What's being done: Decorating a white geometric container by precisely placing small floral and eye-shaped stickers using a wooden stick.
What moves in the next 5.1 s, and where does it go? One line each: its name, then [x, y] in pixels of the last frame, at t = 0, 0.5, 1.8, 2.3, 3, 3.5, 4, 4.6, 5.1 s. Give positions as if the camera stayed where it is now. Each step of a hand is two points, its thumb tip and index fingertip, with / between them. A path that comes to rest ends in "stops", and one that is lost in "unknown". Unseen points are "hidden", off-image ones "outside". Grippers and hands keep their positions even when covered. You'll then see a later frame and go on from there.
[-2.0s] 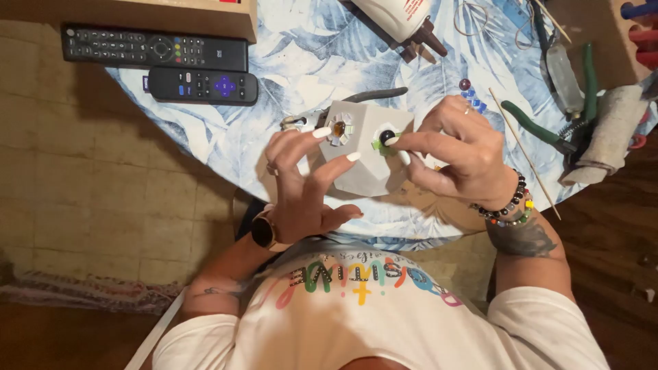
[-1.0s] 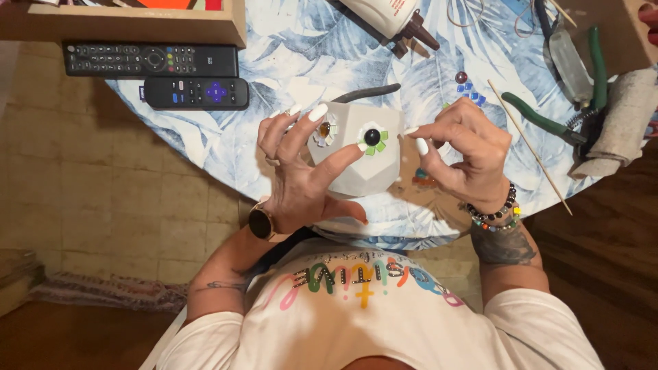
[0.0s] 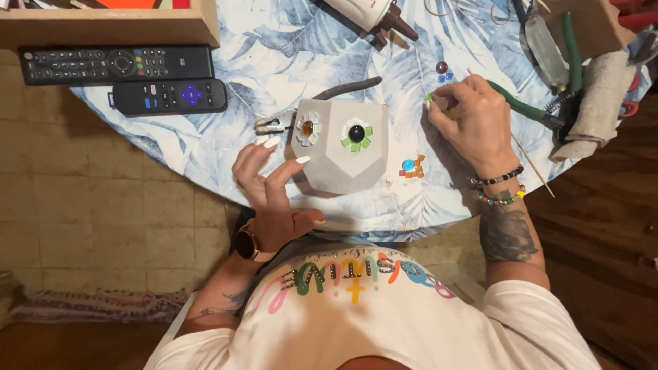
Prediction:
small green mosaic tile: [429, 99] [425, 94] [331, 128] [333, 127] [339, 125] stops
left hand: [324, 221]/[299, 163] [315, 234]/[281, 181] [302, 212]/[298, 151] [311, 202]/[306, 144] [312, 201]/[308, 145] [314, 202]/[307, 146] [307, 199]/[302, 148] [312, 201]/[304, 150] [314, 202]/[308, 150]
right hand: [433, 104]/[441, 95] [427, 97]/[435, 89] [343, 125]/[328, 118] [342, 124]/[328, 117] [349, 124]/[341, 118] [354, 120]/[343, 110] [345, 124]/[337, 118] [345, 129]/[339, 119] [360, 120]/[348, 117]

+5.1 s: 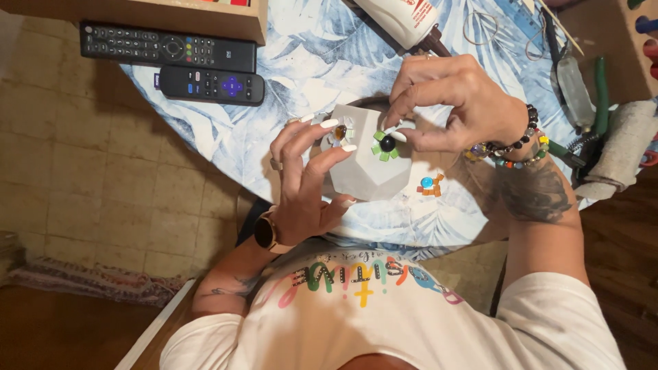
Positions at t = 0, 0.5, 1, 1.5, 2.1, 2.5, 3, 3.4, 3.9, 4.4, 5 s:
small green mosaic tile: hidden hidden hidden hidden hidden hidden [459, 128] [455, 122] [435, 138] [392, 130] [383, 125]
left hand: [347, 201]/[346, 151] [352, 203]/[351, 149] [351, 202]/[351, 148] [349, 200]/[347, 150] [346, 199]/[344, 147] [325, 212]/[314, 166] [333, 215]/[317, 169] [329, 217]/[313, 171] [324, 215]/[312, 170] [318, 212]/[314, 171] [314, 203]/[314, 171]
right hand: [399, 129]/[388, 125] [403, 125]/[390, 131] [400, 124]/[385, 127] [398, 126]/[384, 127] [408, 119]/[391, 120] [485, 118]/[478, 117] [464, 135]/[469, 124] [460, 127]/[465, 119] [434, 142]/[442, 133] [396, 131]/[402, 123] [389, 119]/[390, 115]

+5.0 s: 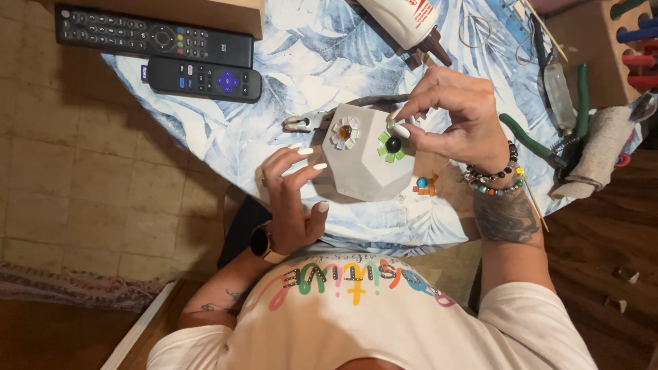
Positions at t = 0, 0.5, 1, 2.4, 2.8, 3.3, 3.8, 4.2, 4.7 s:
right hand: [397, 119]/[398, 114] [404, 116]/[405, 111] [399, 122]/[397, 115] [408, 121]/[403, 120] [417, 126]/[406, 125] [415, 124]/[405, 125] [419, 125]/[406, 124] stops

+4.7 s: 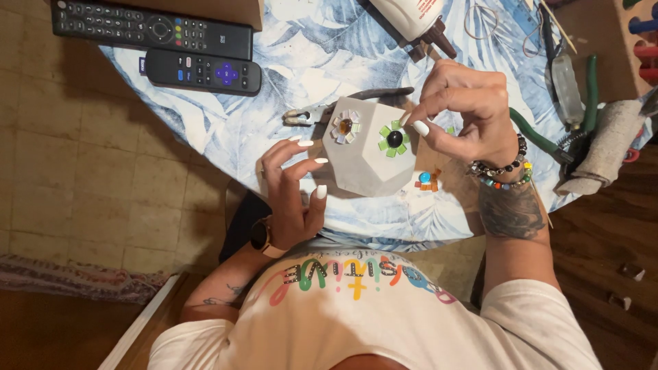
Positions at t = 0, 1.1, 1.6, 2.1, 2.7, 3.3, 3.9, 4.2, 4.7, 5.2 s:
small green mosaic tile: [451, 131] [451, 131] [451, 131] [451, 131] [450, 127] [448, 122] [447, 115] [422, 119] [410, 128] [407, 129]
left hand: [319, 189]/[319, 163] [316, 189]/[310, 161] [319, 186]/[313, 160] [323, 188]/[311, 157] [319, 188]/[305, 156] [315, 188]/[306, 157] [343, 211]/[335, 176] [338, 209]/[331, 174] [369, 200]/[328, 162] [367, 207]/[330, 163]
right hand: [423, 115]/[407, 119] [419, 114]/[406, 117] [461, 110]/[455, 108] [468, 131]/[471, 126] [451, 129]/[457, 122] [448, 125]/[453, 117] [453, 120]/[451, 116] [430, 121]/[424, 117] [420, 126]/[413, 124] [417, 123]/[411, 119]

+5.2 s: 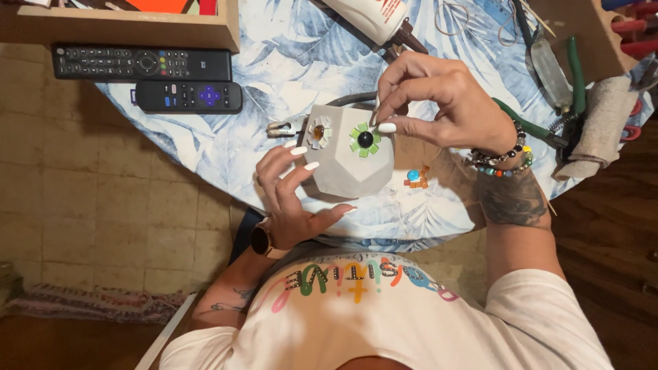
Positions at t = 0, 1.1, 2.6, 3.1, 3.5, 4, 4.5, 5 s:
long wooden skewer: [517, 149] [517, 149] [517, 149] [517, 149] [517, 149] [506, 146] [590, 166] [527, 175]
left hand: [348, 207]/[308, 168] [345, 211]/[306, 167] [322, 212]/[303, 161] [320, 207]/[305, 158] [318, 210]/[301, 160] [332, 228]/[296, 178] [334, 233]/[296, 185] [347, 232]/[334, 178]

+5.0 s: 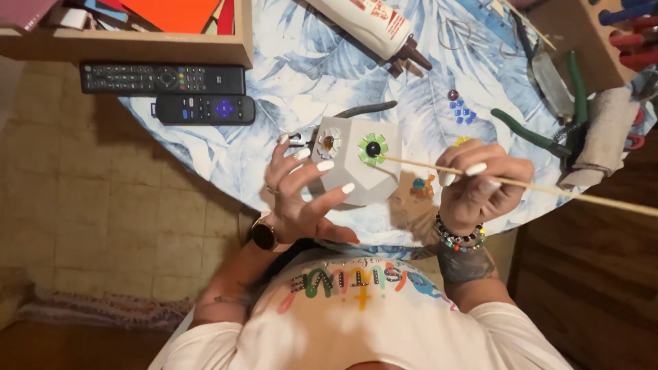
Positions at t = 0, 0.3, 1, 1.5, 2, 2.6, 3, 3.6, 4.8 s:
long wooden skewer: [535, 187] [524, 231] [522, 219] [526, 239] [523, 226] [522, 224] [519, 221] [519, 226] [526, 206]
left hand: [360, 242]/[348, 190] [349, 241]/[337, 193] [362, 238]/[366, 186] [366, 233]/[367, 178] [373, 213]/[367, 173] [376, 212]/[367, 172] [375, 215]/[367, 173] [376, 215]/[366, 172] [373, 222]/[366, 173]
right hand: [498, 184]/[479, 172] [477, 227]/[447, 212] [453, 203]/[422, 189] [424, 193]/[406, 192] [423, 190]/[399, 182] [419, 187]/[398, 177] [418, 186]/[398, 178] [420, 189]/[396, 183] [441, 185]/[411, 175]

